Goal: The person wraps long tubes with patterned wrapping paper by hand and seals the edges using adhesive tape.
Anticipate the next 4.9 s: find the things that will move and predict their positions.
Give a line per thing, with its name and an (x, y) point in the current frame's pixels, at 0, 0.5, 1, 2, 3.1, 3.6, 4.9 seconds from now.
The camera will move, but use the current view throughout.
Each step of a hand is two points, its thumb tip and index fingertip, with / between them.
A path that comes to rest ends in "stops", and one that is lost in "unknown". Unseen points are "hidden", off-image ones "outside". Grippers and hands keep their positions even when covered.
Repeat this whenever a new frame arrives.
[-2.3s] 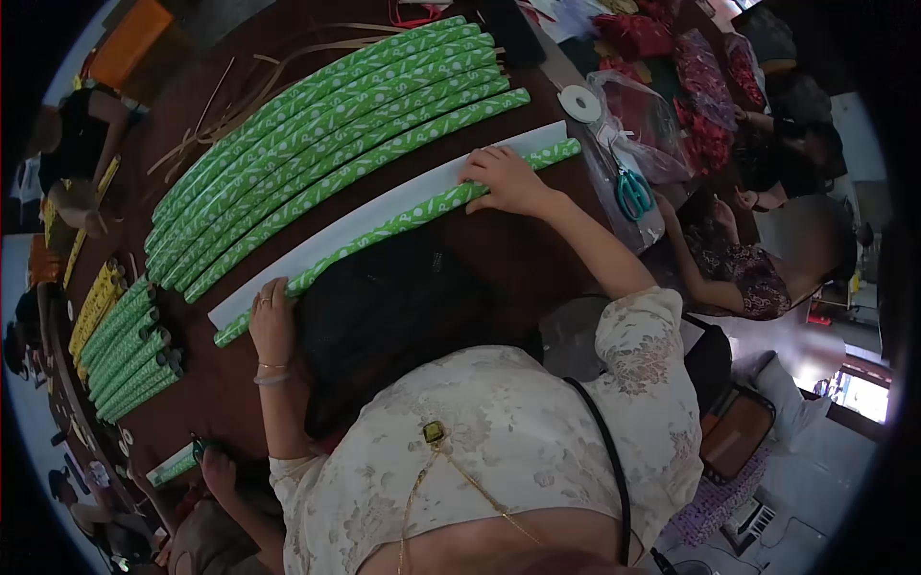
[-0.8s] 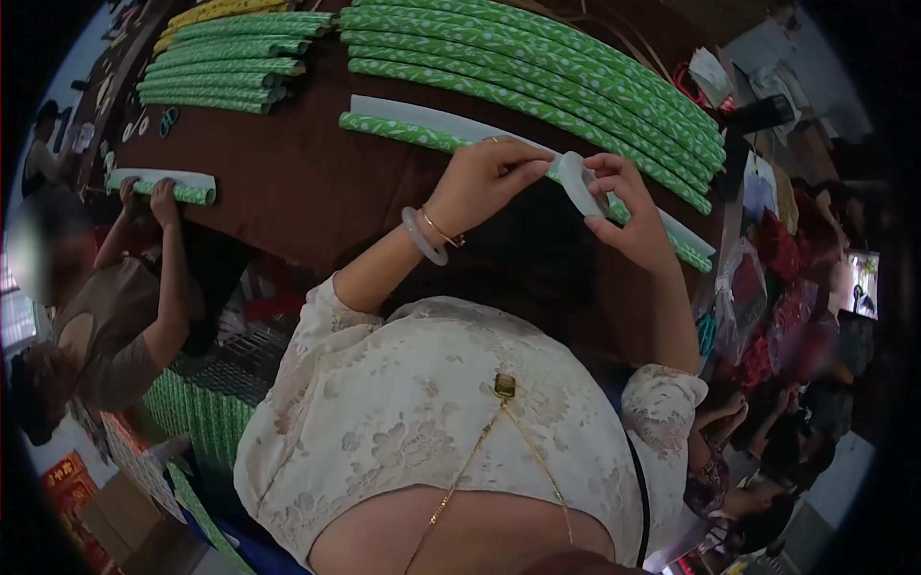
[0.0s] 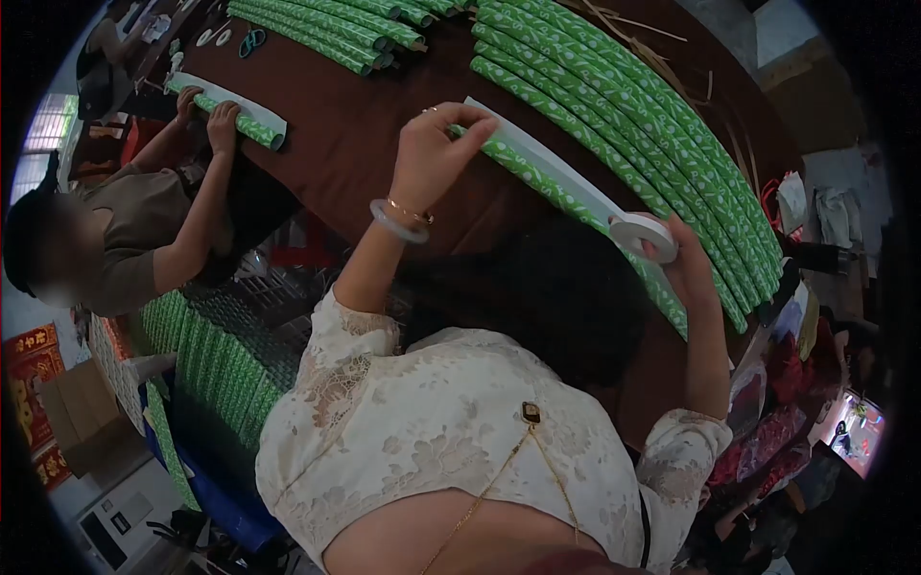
green patterned paper-wrapped tube: (578, 203) (571, 199) (569, 203) (567, 203) (604, 238) (600, 238) (597, 245)
white adhesive tape roll: (643, 236) (601, 210) (600, 212) (598, 209) (706, 326) (689, 314) (679, 306)
left hand: (491, 125)/(488, 122) (468, 104)/(458, 100) stops
right hand: (672, 210)/(634, 224) (608, 193)/(609, 223) (607, 193)/(604, 208) (606, 191)/(604, 208) (709, 300)/(707, 311) (691, 295)/(702, 309) (681, 294)/(692, 307)

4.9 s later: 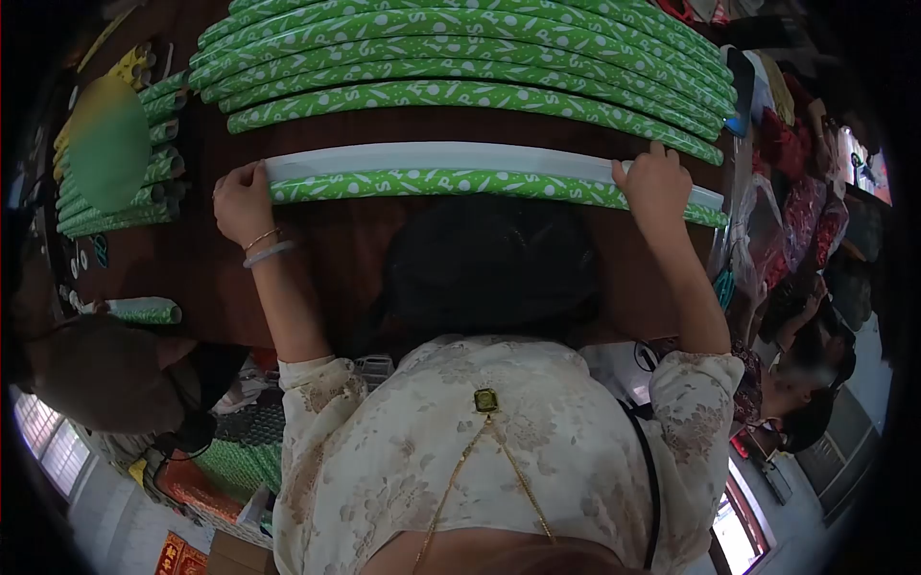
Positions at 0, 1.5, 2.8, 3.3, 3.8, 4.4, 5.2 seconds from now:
green patterned paper-wrapped tube: (486, 178) (463, 161) stops
left hand: (259, 163)/(253, 167) (247, 147)/(237, 148) (152, 410)/(177, 462) (173, 450)/(184, 476) (211, 348)/(183, 358) (400, 157)/(392, 147) (361, 152)/(346, 142)

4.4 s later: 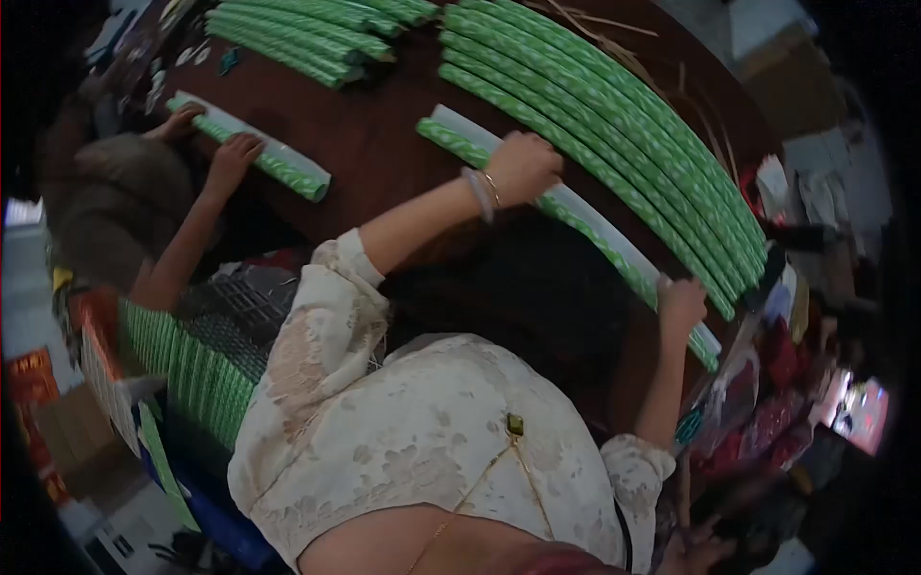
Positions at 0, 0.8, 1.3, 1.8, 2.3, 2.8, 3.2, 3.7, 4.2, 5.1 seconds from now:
white adhesive tape roll: hidden hidden hidden hidden hidden (666, 283) (668, 284) (672, 287) (677, 294) (679, 299)
left hand: (551, 182)/(550, 173) (515, 163)/(510, 149) (455, 128)/(445, 116) (440, 113)/(419, 103) (431, 105)/(419, 99) (568, 183)/(577, 178) (562, 194)/(572, 189) stops
right hand: (666, 277)/(680, 289) (663, 277)/(681, 293) (665, 276)/(683, 293) (664, 275)/(680, 292) (666, 276)/(679, 292) (663, 276)/(676, 295) (663, 277)/(673, 294) (665, 278)/(678, 298) (666, 286)/(683, 302) (674, 297)/(688, 308)

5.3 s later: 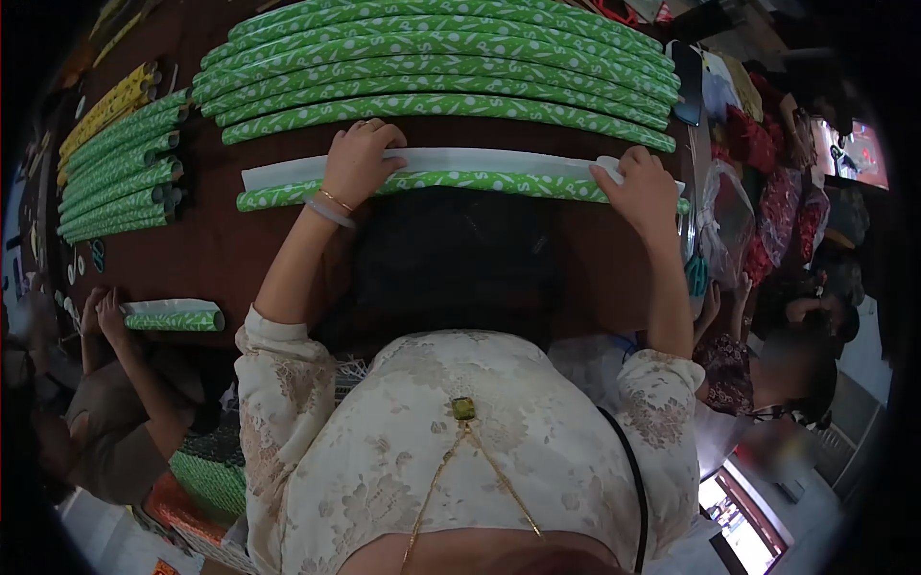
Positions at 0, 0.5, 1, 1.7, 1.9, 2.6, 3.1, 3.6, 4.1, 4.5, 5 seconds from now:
white adhesive tape roll: (609, 168) (606, 167) (700, 194) (689, 199) (687, 196) (681, 193) (681, 193) (678, 192) (674, 190) (680, 190) (687, 191)
left hand: (398, 160)/(397, 146) (540, 165)/(552, 161) (530, 170)/(547, 166) (510, 171)/(526, 163) (507, 174)/(522, 165) (510, 167)/(535, 163) (516, 161)/(555, 157) (513, 164)/(549, 162) (520, 167)/(542, 165) (560, 167)/(578, 172) (602, 179)/(605, 178)
right hand: (599, 171)/(622, 172) (594, 171)/(619, 171) (686, 190)/(699, 199) (679, 196)/(695, 202) (675, 193)/(694, 199) (668, 188)/(691, 197) (668, 188)/(691, 196) (665, 188)/(690, 194) (662, 190)/(684, 189) (658, 188)/(682, 185) (683, 205)/(695, 189)

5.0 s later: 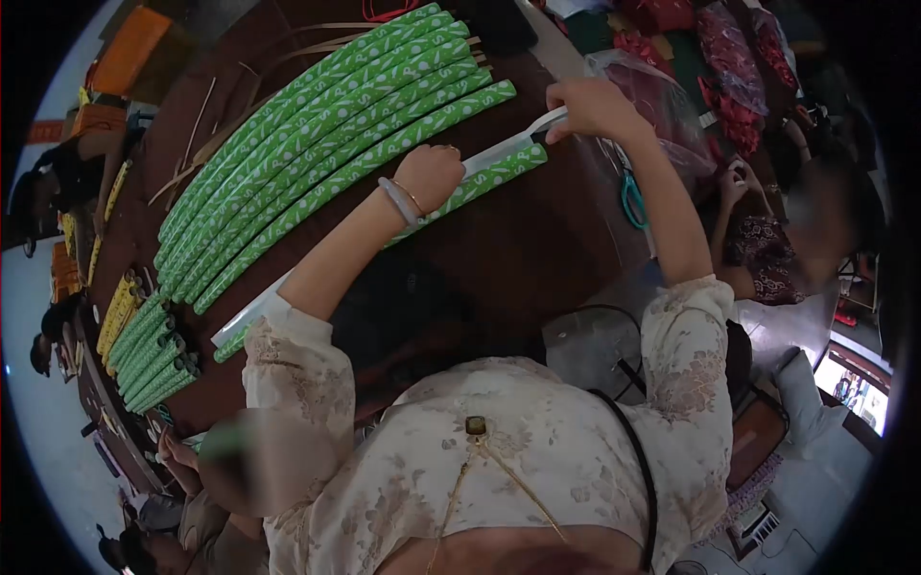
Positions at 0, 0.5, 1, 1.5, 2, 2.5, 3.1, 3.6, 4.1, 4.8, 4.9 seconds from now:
green patterned paper-wrapped tube: (391, 234) (391, 234) (391, 234) (391, 234) (391, 234) (391, 234) (391, 234) (391, 234) (391, 234) (347, 242) (353, 234)
white adhesive tape roll: (550, 119) (556, 112) (549, 107) (555, 107) (557, 106) (556, 105) (560, 88) (580, 109) (573, 112) hidden hidden
teal-handled scissors: (632, 196) (632, 196) (631, 188) (605, 178) (586, 157) (582, 159) (586, 166) (634, 184) (625, 214) hidden hidden
left hand: (450, 178)/(456, 173) (547, 127)/(531, 120) (540, 120)/(523, 113) (545, 123)/(530, 113) (547, 124)/(533, 112) (545, 122)/(531, 112) (553, 104)/(536, 99) (560, 123)/(554, 108) (266, 248)/(265, 241) (241, 345)/(230, 332) (242, 342)/(230, 329)
right hand: (554, 137)/(560, 109) (614, 147)/(623, 132) (638, 205)/(646, 183) (603, 198)/(622, 171) (583, 165)/(607, 162) (573, 168)/(601, 168) (582, 176)/(602, 165) (634, 202)/(649, 184) (580, 143)/(586, 136) (536, 123)/(545, 113) (537, 114)/(545, 105)

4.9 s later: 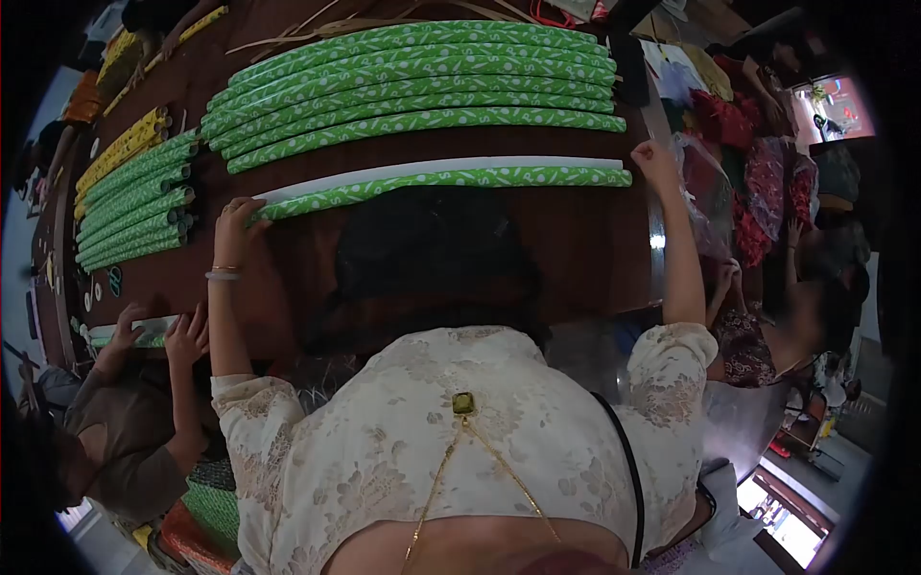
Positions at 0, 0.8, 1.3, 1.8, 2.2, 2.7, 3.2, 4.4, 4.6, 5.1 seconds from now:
green patterned paper-wrapped tube: (436, 174) (407, 178) (312, 204) (280, 217) (277, 223) (282, 224) (285, 221) stops
left hand: (264, 223)/(260, 202) (217, 211)/(208, 198) (238, 208)/(236, 197) stops
right hand: (630, 155)/(637, 152) (599, 191)/(596, 165) (264, 191)/(265, 185) (247, 203)/(247, 195) stops

